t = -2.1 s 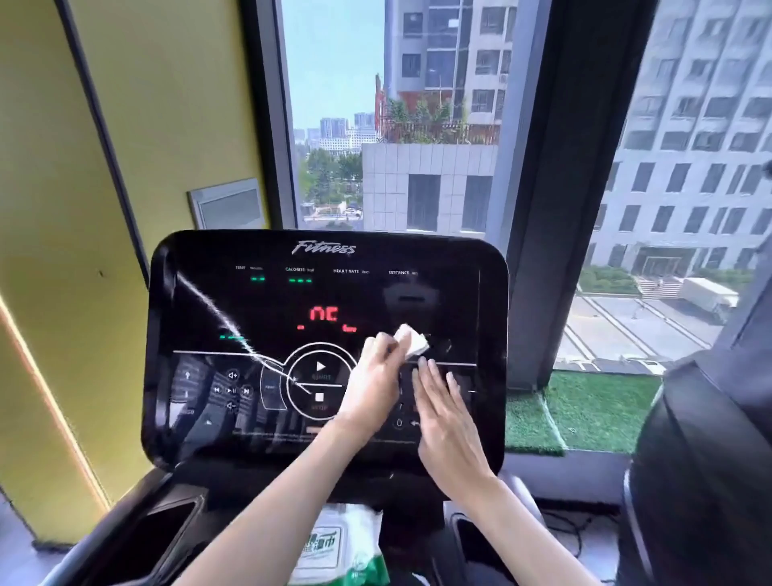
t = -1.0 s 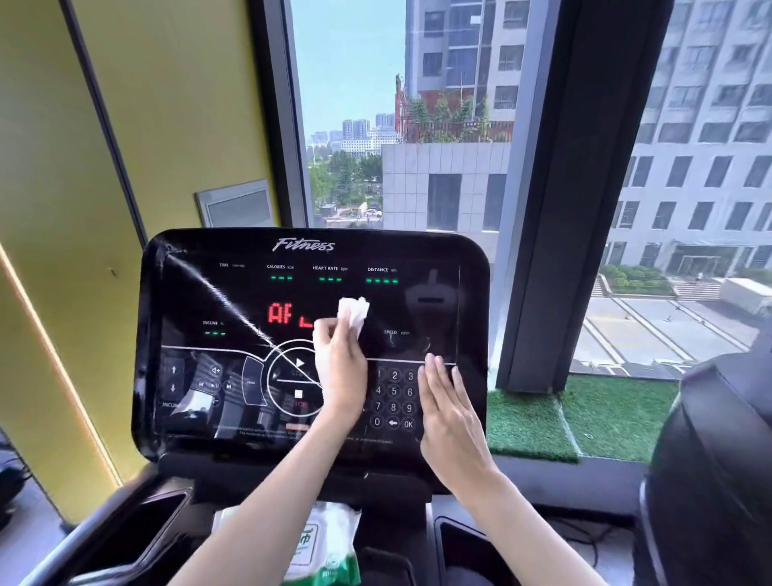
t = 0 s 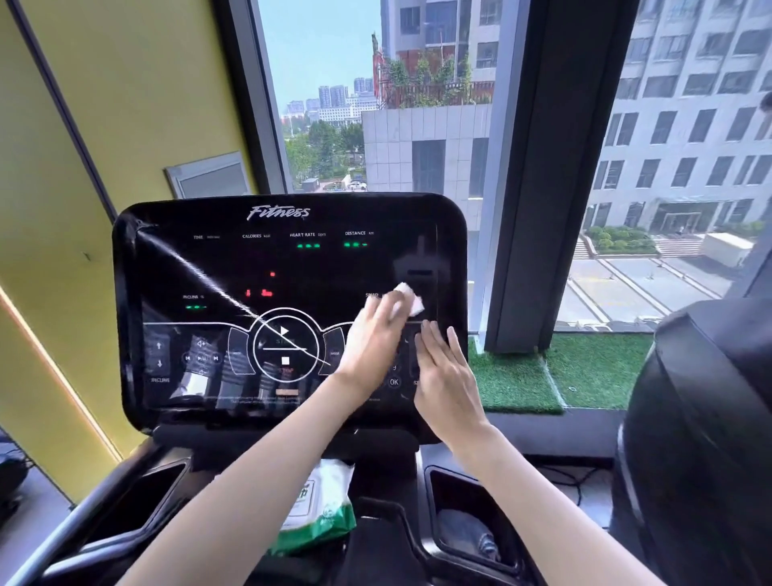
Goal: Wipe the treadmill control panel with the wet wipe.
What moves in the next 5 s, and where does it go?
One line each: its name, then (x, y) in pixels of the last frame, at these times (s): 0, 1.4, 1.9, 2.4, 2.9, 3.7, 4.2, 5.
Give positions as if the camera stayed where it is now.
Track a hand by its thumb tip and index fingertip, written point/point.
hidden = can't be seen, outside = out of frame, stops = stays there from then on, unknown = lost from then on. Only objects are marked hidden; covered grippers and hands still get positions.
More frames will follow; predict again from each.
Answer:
white wet wipe: (409, 298) (360, 270) (256, 321) (177, 335) (147, 338) (134, 359) (139, 362) (158, 364)
left hand: (386, 333)/(405, 292) (331, 315)/(353, 267) (247, 332)/(264, 309) (169, 343)/(185, 313) (145, 357)/(154, 335) (123, 372)/(141, 346) (124, 369)/(124, 362) (142, 368)/(149, 369)
right hand: (435, 380)/(426, 338) (417, 374)/(418, 332) (323, 349)/(306, 332) (180, 342)/(175, 334) (153, 343)/(150, 334) (138, 352)/(147, 335) (169, 358)/(173, 346) (166, 362)/(160, 348)

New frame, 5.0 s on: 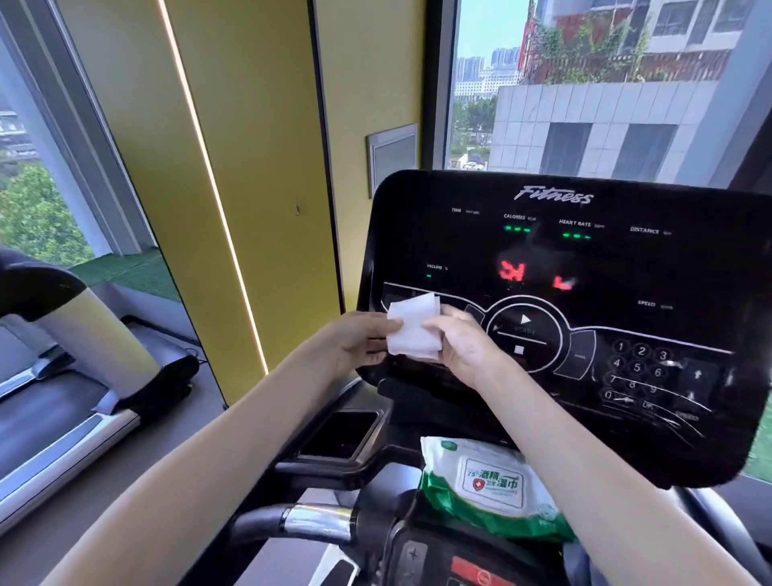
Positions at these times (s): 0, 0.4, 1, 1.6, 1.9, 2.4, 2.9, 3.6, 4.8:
white wet wipe: (414, 326) (417, 326) (387, 242) (545, 253) (620, 271) (731, 354) (522, 267) (380, 270) (387, 325)
left hand: (405, 327)/(404, 328) (392, 309)/(409, 302) (389, 248)/(385, 241) (545, 268)/(549, 255) (614, 285)/(625, 275) (709, 365)/(723, 361) (515, 278)/(522, 272) (371, 285)/(378, 279) (385, 337)/(387, 334)
right hand: (422, 326)/(414, 312) (446, 312)/(425, 312) (491, 329)/(479, 309) (614, 377)/(621, 321) (649, 394)/(669, 334) (680, 427)/(717, 375) (566, 388)/(581, 333) (474, 404)/(463, 349) (465, 400)/(459, 355)

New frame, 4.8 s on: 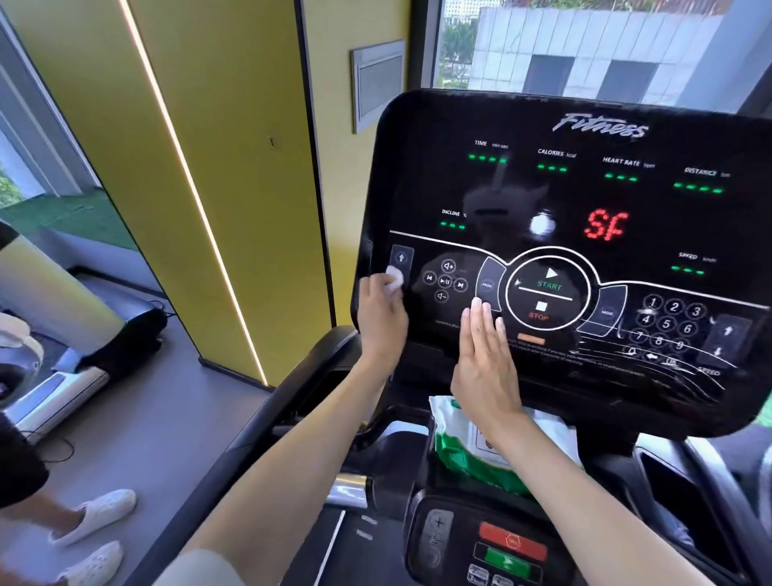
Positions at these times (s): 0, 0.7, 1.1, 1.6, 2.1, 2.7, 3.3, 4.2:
white wet wipe: (393, 279) (461, 265) (494, 283) (468, 238) (465, 306) (407, 286) (518, 322) (536, 314)
left hand: (391, 293)/(394, 289) (446, 277)/(455, 268) (474, 292)/(491, 284) (452, 255)/(465, 247) (441, 317)/(456, 308) (398, 313)/(408, 297) (499, 341)/(515, 331) (504, 320)/(525, 314)
right hand: (481, 359)/(474, 312) (478, 362)/(477, 313) (492, 360)/(504, 327) (489, 363)/(502, 325) (490, 360)/(502, 325) (493, 362)/(503, 327) (567, 378)/(588, 343) (555, 379)/(568, 341)

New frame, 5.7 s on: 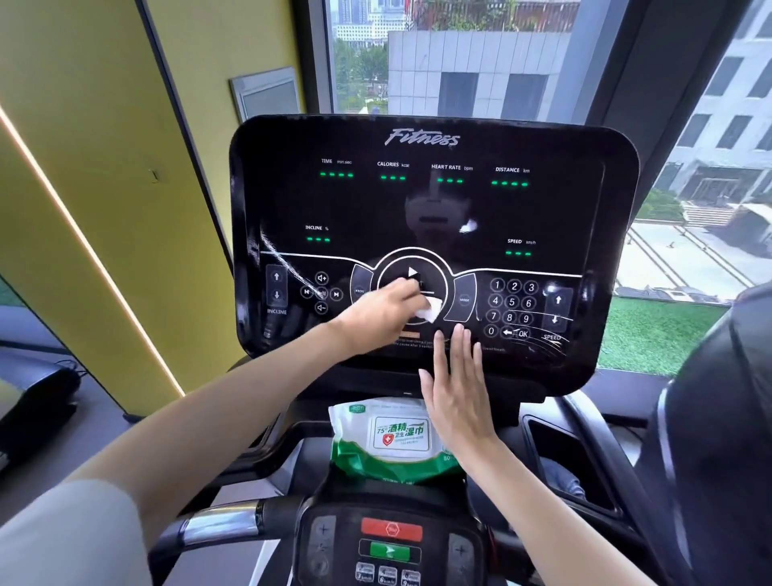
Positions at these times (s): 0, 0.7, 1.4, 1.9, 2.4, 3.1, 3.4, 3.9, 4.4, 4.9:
white wet wipe: (429, 309) (440, 283) (446, 349) (445, 332) (409, 300) (456, 291) (455, 273) (491, 334) (441, 247) (514, 310)
left hand: (397, 309)/(421, 307) (421, 290)/(433, 288) (412, 348)/(437, 346) (418, 344)/(437, 339) (400, 318)/(406, 311) (436, 319)/(455, 304) (434, 299)/(456, 286) (455, 335)/(484, 328) (438, 272)/(445, 248) (484, 323)/(511, 309)
right hand: (427, 366)/(445, 336) (440, 362)/(456, 336) (470, 396)/(473, 358) (465, 397)/(474, 368) (471, 399)/(475, 368) (490, 376)/(501, 359) (489, 376)/(502, 361) (487, 378)/(501, 363) (489, 384)/(499, 364) (491, 381)/(498, 370)

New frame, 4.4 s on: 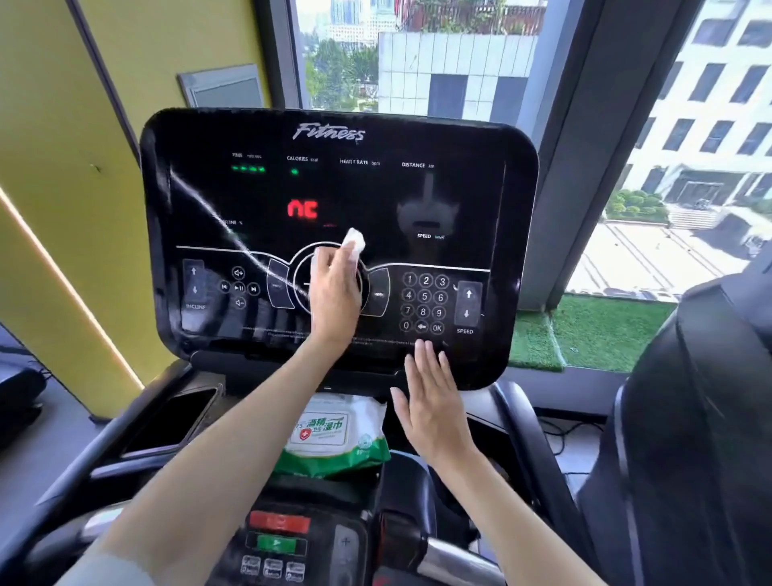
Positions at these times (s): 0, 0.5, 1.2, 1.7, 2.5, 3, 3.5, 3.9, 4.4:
white wet wipe: (353, 243) (425, 305) (372, 242) (401, 235) (425, 242) (470, 322) (475, 266) (480, 287) (453, 306)
left hand: (350, 267)/(358, 244) (395, 318)/(421, 304) (356, 260)/(371, 239) (382, 264)/(405, 236) (404, 276)/(431, 247) (438, 329)/(465, 325) (431, 284)/(463, 277) (431, 301)/(466, 296) (409, 334)/(454, 318)
right hand: (398, 379)/(417, 359) (400, 375)/(417, 365) (412, 378)/(420, 358) (474, 381)/(468, 351) (485, 382)/(470, 357) (475, 398)/(469, 363) (494, 387)/(479, 368) (494, 392)/(483, 383) (491, 394)/(482, 389)

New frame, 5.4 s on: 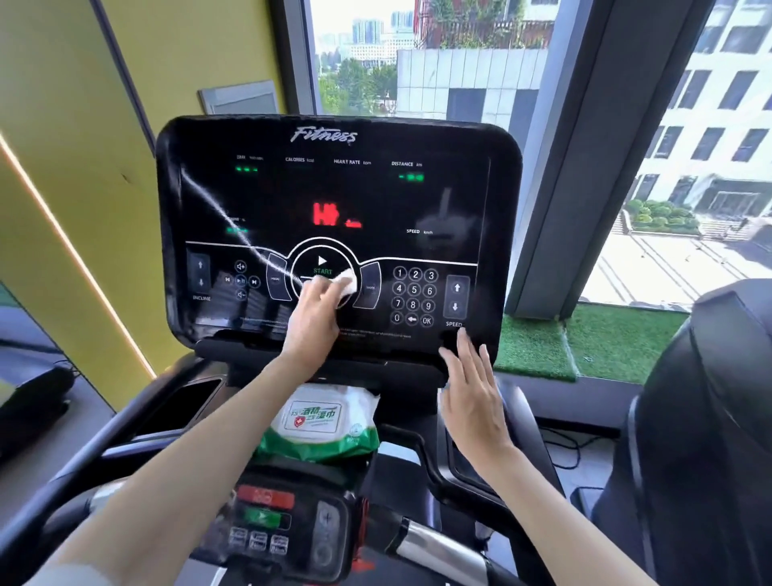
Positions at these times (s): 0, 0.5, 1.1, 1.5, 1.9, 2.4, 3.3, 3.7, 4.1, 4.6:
white wet wipe: (346, 283) (372, 293) (234, 253) (166, 314) (173, 314) (150, 258) (201, 296) (222, 277) (316, 300) (331, 174)
left hand: (324, 312)/(346, 279) (354, 312)/(370, 288) (227, 262)/(234, 243) (166, 311)/(184, 316) (170, 324)/(180, 300) (148, 265)/(145, 263) (203, 314)/(205, 301) (223, 298)/(227, 281) (311, 312)/(317, 299) (334, 196)/(339, 176)
right hand: (456, 386)/(447, 355) (378, 361)/(386, 322) (282, 327)/(280, 287) (255, 328)/(245, 301) (185, 330)/(190, 319) (246, 332)/(237, 322) (292, 353)/(286, 339) (316, 339)/(311, 333) (336, 338)/(335, 326) (422, 308)/(426, 282)

